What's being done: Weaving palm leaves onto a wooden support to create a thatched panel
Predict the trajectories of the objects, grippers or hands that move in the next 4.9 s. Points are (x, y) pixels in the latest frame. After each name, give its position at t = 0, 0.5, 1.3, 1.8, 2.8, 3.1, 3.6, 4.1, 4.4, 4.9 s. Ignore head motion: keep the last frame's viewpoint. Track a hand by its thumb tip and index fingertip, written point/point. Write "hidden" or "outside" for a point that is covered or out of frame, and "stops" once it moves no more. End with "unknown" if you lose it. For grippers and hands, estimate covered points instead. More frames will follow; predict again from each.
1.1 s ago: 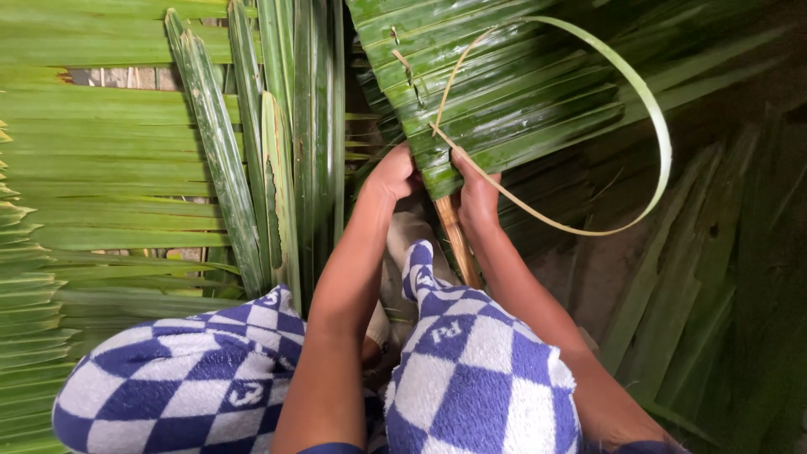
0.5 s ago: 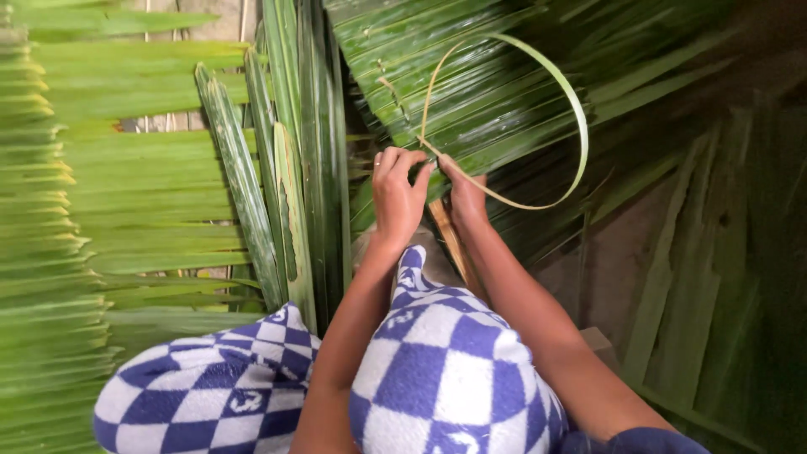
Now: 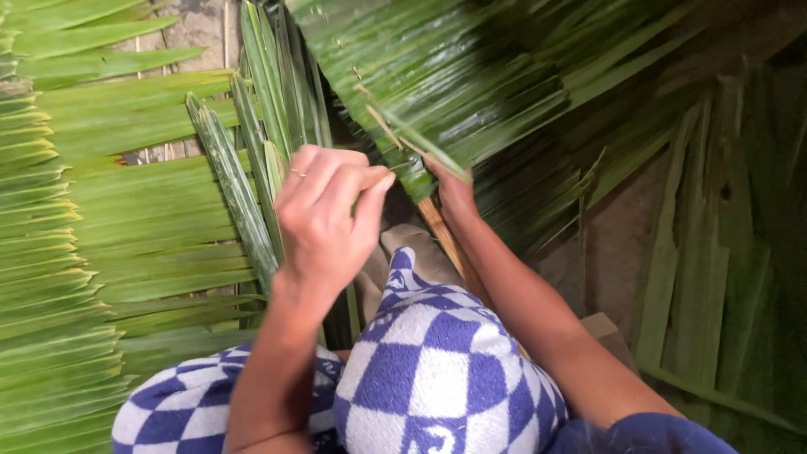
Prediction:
thin palm binding strip: (448, 161) (457, 158) (455, 151) (454, 158) (476, 144) (474, 149) (424, 133) (410, 119) (388, 86) (356, 118)
palm leaf panel on wooden stick: (435, 82) (436, 77) (434, 81) (429, 85) (436, 69) (434, 71) (436, 65) (443, 53) (444, 58) (441, 63)
left hand: (394, 168)/(385, 181) (350, 101)/(357, 102) (368, 106)/(375, 108) (376, 114)/(369, 119) (400, 104)/(389, 111) (382, 135)/(388, 135) (413, 156)/(411, 167) (418, 148)/(421, 161) (402, 167)/(400, 144) (385, 157)/(403, 172)
right hand: (422, 163)/(436, 150) (421, 160)/(435, 151) (422, 159)/(431, 158) (421, 161)/(426, 163) (418, 158)/(428, 152) (420, 150)/(429, 156) (419, 156)/(427, 151) (422, 145)/(432, 142) stops

